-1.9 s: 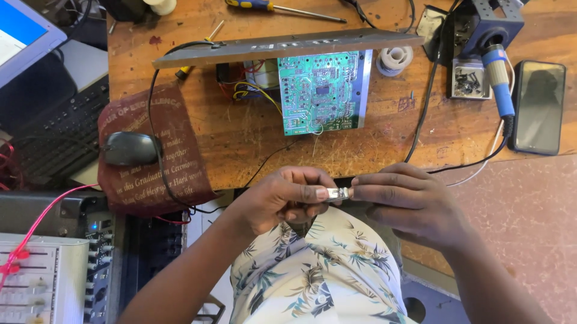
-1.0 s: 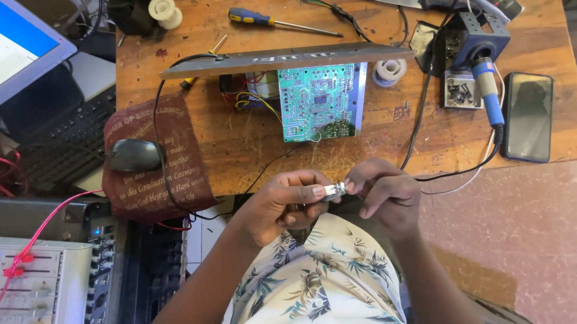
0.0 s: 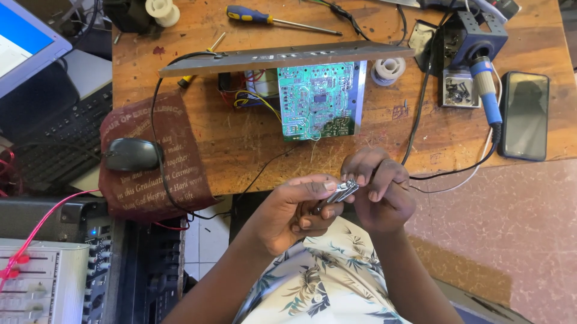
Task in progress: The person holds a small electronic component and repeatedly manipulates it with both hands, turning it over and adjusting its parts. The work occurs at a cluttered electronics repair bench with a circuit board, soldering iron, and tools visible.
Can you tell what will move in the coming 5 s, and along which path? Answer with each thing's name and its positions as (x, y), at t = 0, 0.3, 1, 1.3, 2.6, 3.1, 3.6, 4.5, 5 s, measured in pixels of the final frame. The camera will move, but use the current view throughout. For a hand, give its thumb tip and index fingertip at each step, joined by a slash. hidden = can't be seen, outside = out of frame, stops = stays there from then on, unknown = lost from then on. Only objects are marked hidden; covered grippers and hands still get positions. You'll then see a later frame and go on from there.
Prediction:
left hand: (331, 187)/(344, 190) (335, 186)/(349, 193) (339, 189)/(352, 194) (338, 193)/(351, 192) (341, 198)/(349, 194) (342, 193)/(351, 191) (339, 192)/(353, 191) (335, 187)/(332, 196) (334, 185)/(330, 195)
right hand: (371, 185)/(377, 200) (377, 188)/(382, 201) (374, 187)/(384, 197) (370, 188)/(382, 198) (373, 189)/(377, 202) (383, 164)/(393, 174) (384, 166)/(385, 179) (368, 182)/(373, 188) (367, 181)/(369, 188)

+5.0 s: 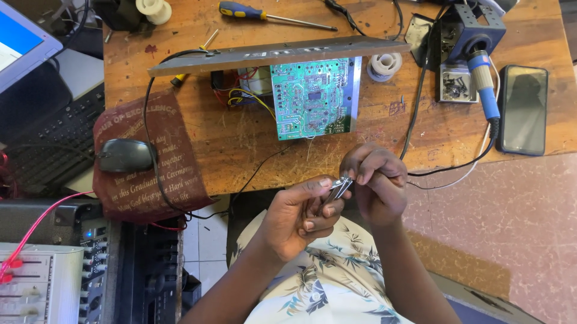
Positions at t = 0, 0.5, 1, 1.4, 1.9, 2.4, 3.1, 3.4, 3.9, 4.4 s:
silver nail clipper: (335, 191) (336, 190) (335, 193) (333, 195) (333, 194) (330, 192) (325, 193) (329, 195) (331, 202) (334, 207)
left hand: (327, 183)/(324, 193) (326, 185)/(326, 193) (327, 193)/(336, 192) (327, 191)/(337, 190) (326, 190)/(339, 190) (324, 185)/(335, 190) (319, 185)/(325, 193) (325, 197)/(331, 195) (325, 206)/(332, 205) (328, 209)/(333, 214)
right hand: (361, 178)/(364, 185) (361, 181)/(362, 188) (358, 187)/(356, 193) (372, 167)/(383, 160) (363, 174)/(362, 167) (357, 183)/(350, 181) (352, 190)/(341, 187) (369, 202)/(345, 191) (373, 212)/(345, 200) (381, 215)/(353, 208)

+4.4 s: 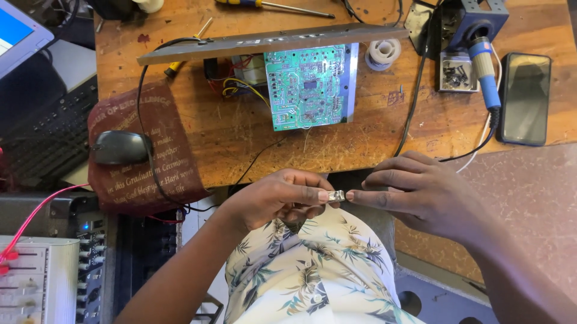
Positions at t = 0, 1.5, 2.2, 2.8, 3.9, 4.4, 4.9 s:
silver nail clipper: (333, 196) (328, 195) (327, 191) (334, 193) (338, 193) (340, 192) (338, 183)
left hand: (326, 198)/(331, 204) (322, 198)/(330, 198) (323, 193)/(325, 195) (327, 188)/(340, 192) (329, 189)/(343, 193) (335, 190)/(347, 188) (333, 184)/(342, 183)
right hand: (380, 204)/(352, 197) (365, 198)/(343, 194) (375, 194)/(354, 185) (361, 185)/(353, 189) (367, 181)/(357, 190) (363, 184)/(352, 193) (374, 156)/(372, 162)

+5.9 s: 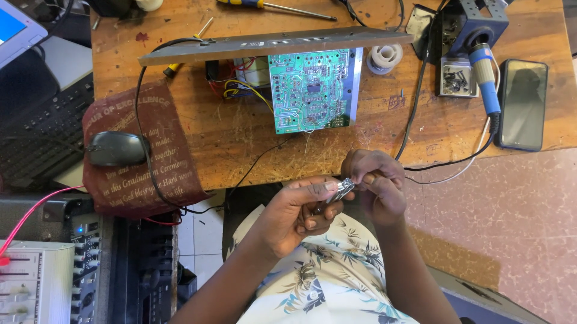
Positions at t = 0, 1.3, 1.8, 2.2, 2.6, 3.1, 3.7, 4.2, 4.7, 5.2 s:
left hand: (334, 186)/(344, 192) (340, 190)/(348, 190) (339, 189)/(349, 190) (339, 192)/(349, 196) (338, 193)/(347, 199) (330, 188)/(336, 191) (329, 189)/(336, 191) (325, 189)/(333, 191) (329, 193)/(341, 194) (337, 198)/(349, 199)
right hand: (361, 184)/(353, 184) (381, 164)/(379, 169) (375, 171)/(372, 176) (368, 188)/(358, 188) (368, 189)/(355, 188) (366, 192)/(348, 193) (360, 193)/(347, 193) (358, 180)/(347, 180) (371, 181)/(367, 185) (369, 184)/(366, 188)

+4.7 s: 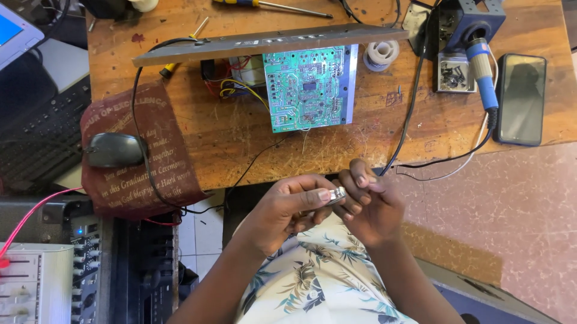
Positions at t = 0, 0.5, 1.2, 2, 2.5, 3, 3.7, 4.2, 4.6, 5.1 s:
silver nail clipper: (334, 195) (341, 199) (329, 189) (316, 183) (315, 181) (312, 181) (310, 179) (310, 180) (314, 182) (299, 179)
left hand: (327, 192)/(339, 193) (335, 197)/(347, 198) (322, 189)/(333, 190) (323, 190)/(329, 175) (320, 188)/(329, 171) (318, 188)/(325, 173) (318, 185)/(323, 172) (319, 184)/(325, 174) (318, 184)/(326, 179) (308, 181)/(311, 174)
right hand: (369, 180)/(365, 184) (367, 182)/(364, 186) (352, 183)/(345, 173) (330, 179)/(330, 172) (328, 176)/(329, 174) (324, 178)/(325, 179) stops

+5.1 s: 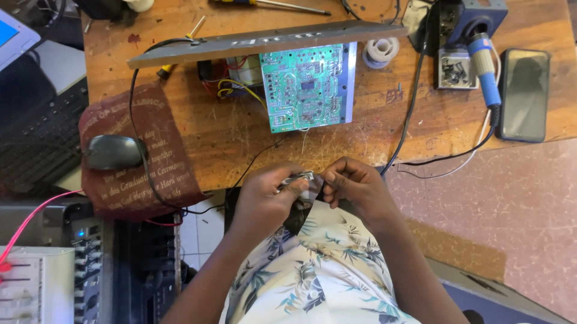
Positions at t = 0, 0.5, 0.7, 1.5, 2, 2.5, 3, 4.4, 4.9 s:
silver nail clipper: (298, 179) (304, 185) (304, 187) (306, 186) (307, 185) (308, 187) (309, 187) (317, 191) (318, 190)
left hand: (307, 181)/(310, 175) (310, 189)/(313, 179) (313, 191)/(316, 181) (315, 190)/(316, 181) (316, 190)/(318, 180) (316, 191)/(316, 182) (317, 191)/(314, 188) (319, 193)/(317, 200) (321, 194)/(316, 190)
right hand: (327, 175)/(325, 178) (319, 183)/(319, 179) (318, 183)/(321, 179) (319, 182)/(322, 178) (319, 183)/(323, 178) (320, 183)/(323, 177) (322, 184)/(326, 178) (324, 190)/(326, 187) (325, 188)/(329, 181)

